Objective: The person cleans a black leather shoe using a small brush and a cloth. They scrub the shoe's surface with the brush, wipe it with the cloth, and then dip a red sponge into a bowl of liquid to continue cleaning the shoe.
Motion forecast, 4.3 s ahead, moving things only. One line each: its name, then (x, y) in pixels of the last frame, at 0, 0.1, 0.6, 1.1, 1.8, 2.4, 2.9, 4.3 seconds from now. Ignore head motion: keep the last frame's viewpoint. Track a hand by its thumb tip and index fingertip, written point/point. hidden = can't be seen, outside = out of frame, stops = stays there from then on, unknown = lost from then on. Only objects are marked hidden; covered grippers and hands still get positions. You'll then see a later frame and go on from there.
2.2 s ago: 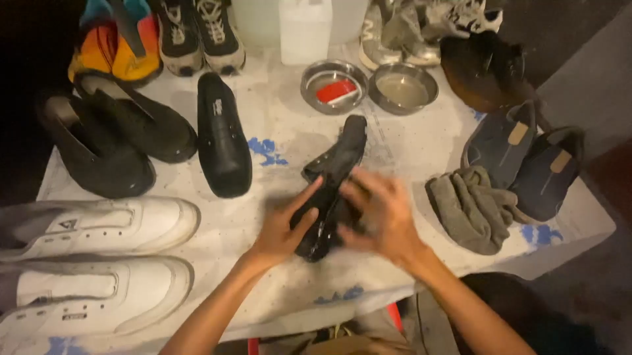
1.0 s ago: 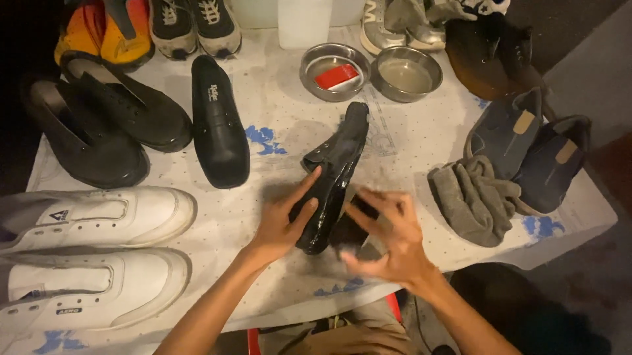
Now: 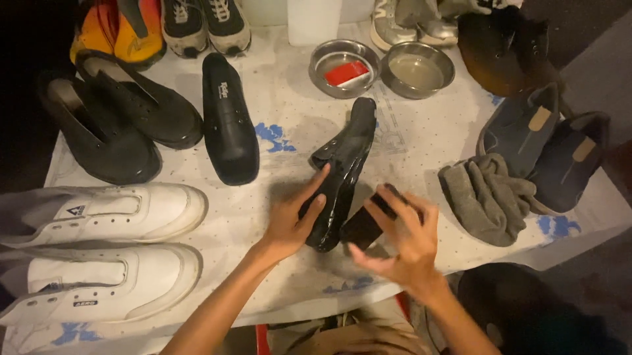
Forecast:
small dark shoe brush: (370, 218) (374, 204) (371, 189) (374, 189) (374, 182) (363, 193) (352, 206) (379, 177)
right hand: (347, 242)/(368, 204) (359, 224)/(371, 187) (359, 204)/(366, 168) (360, 203)/(371, 166) (354, 195)/(360, 156) (350, 216)/(352, 181) (345, 234)/(346, 199) (357, 195)/(367, 158)

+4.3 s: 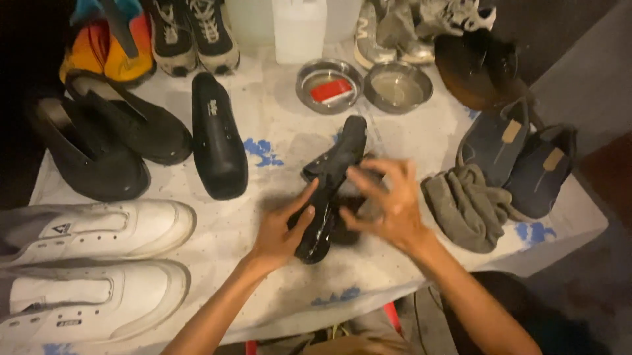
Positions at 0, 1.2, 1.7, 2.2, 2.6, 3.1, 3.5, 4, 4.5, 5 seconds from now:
small dark shoe brush: (360, 189) (366, 169) (375, 156) (378, 153) (369, 178) (375, 167) (381, 157) (380, 156) (382, 146) (379, 145)
right hand: (341, 207)/(348, 172) (349, 188)/(361, 153) (358, 177)/(369, 143) (361, 172)/(376, 139) (347, 200)/(356, 170) (356, 189)/(366, 155) (363, 178)/(374, 143) (362, 182)/(371, 145) (371, 161)/(375, 131) (367, 160)/(376, 129)

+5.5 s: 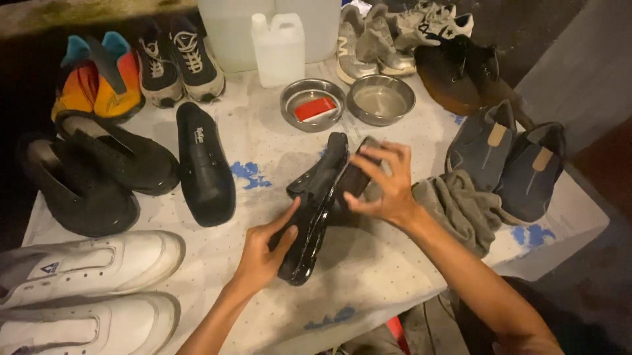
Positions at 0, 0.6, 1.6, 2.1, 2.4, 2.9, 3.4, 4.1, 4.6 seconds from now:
small dark shoe brush: (357, 173) (345, 200) (362, 162) (360, 169) (352, 190) (340, 214) (331, 236) (325, 278) (322, 287)
right hand: (344, 192)/(354, 159) (335, 224)/(334, 191) (350, 180)/(356, 147) (344, 189)/(348, 156) (336, 214)/(335, 181) (321, 250)/(319, 214) (311, 262)/(320, 221) (299, 301)/(313, 270) (289, 317)/(313, 280)

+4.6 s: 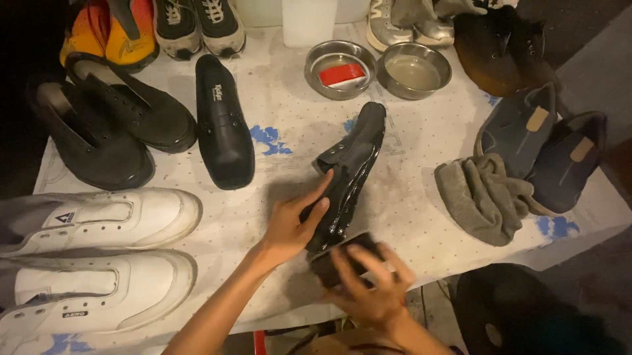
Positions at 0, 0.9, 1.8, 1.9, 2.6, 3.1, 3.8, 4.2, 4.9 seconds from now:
black leather shoe: (346, 178) (369, 175) (368, 171) (369, 173) (352, 175) (331, 192) (338, 195) stops
small dark shoe brush: (347, 260) (394, 242) (384, 241) (409, 226) (392, 209) (403, 139) (410, 133) (406, 144) (405, 148)
left hand: (324, 202)/(330, 173) (363, 165)/(370, 147) (358, 168)/(363, 145) (360, 167)/(364, 143) (343, 175)/(343, 150) (311, 200)/(320, 177) (316, 216)/(320, 186) stops
right hand: (311, 286)/(339, 253) (348, 270)/(384, 234) (346, 270)/(378, 227) (375, 230)/(408, 206) (363, 232)/(392, 189) (390, 154)/(401, 118) (400, 147)/(407, 114) (389, 164)/(396, 134) (383, 166)/(392, 136)

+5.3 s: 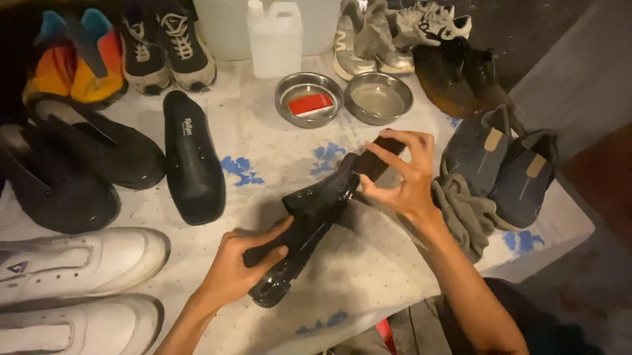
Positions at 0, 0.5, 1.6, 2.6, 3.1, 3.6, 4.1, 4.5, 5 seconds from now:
small dark shoe brush: (376, 161) (380, 156) (368, 155) (361, 149) (365, 153) (368, 154) (383, 157) stops
right hand: (359, 170)/(366, 145) (367, 167)/(373, 141) (372, 150)/(358, 147) (371, 148)/(351, 139) (372, 150)/(355, 141) (370, 147)/(355, 146) (377, 158)/(370, 145) (377, 155)/(376, 135) (373, 164)/(372, 143)

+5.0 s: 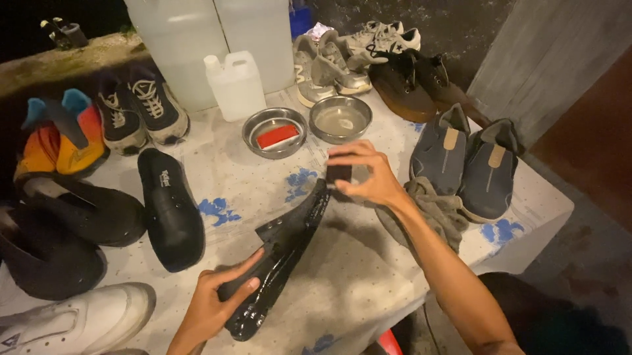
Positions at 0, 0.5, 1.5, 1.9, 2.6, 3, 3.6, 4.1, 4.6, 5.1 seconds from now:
small dark shoe brush: (340, 172) (345, 168) (341, 188) (338, 182) (333, 205) (321, 233) (338, 207) (342, 193) (340, 183) (344, 170)
right hand: (334, 183)/(329, 164) (341, 169)/(331, 162) (336, 201)/(328, 178) (332, 206)/(328, 182) (314, 221)/(316, 197) (304, 255)/(307, 226) (318, 223)/(328, 198) (334, 203)/(336, 177) (334, 186)/(332, 168) (338, 171)/(329, 161)

